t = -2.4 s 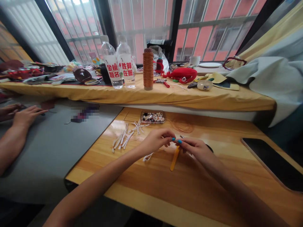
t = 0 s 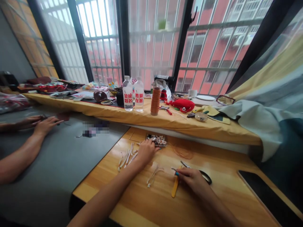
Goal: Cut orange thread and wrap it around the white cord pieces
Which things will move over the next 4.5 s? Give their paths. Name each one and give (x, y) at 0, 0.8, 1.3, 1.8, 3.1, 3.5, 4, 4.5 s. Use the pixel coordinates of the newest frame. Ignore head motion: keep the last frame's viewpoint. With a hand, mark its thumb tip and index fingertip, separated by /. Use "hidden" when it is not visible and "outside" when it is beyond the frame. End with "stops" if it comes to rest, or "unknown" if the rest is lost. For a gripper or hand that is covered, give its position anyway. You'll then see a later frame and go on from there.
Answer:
white cord piece: (175, 170) (175, 168) (175, 168) (175, 168) (181, 166) (184, 164) (183, 169) (182, 167)
left hand: (160, 148)/(154, 147) (157, 148)/(158, 147) (158, 146)/(159, 145) (161, 144)/(163, 143) (178, 161)/(177, 166) (178, 165)/(181, 169) (179, 167)/(181, 165) (178, 164)/(181, 167)
right hand: (176, 172)/(175, 181) (175, 170)/(177, 181) (175, 171)/(175, 180) (175, 169)/(175, 178) (180, 162)/(177, 171) (185, 160)/(183, 166) (181, 163)/(182, 172) (181, 164)/(181, 173)

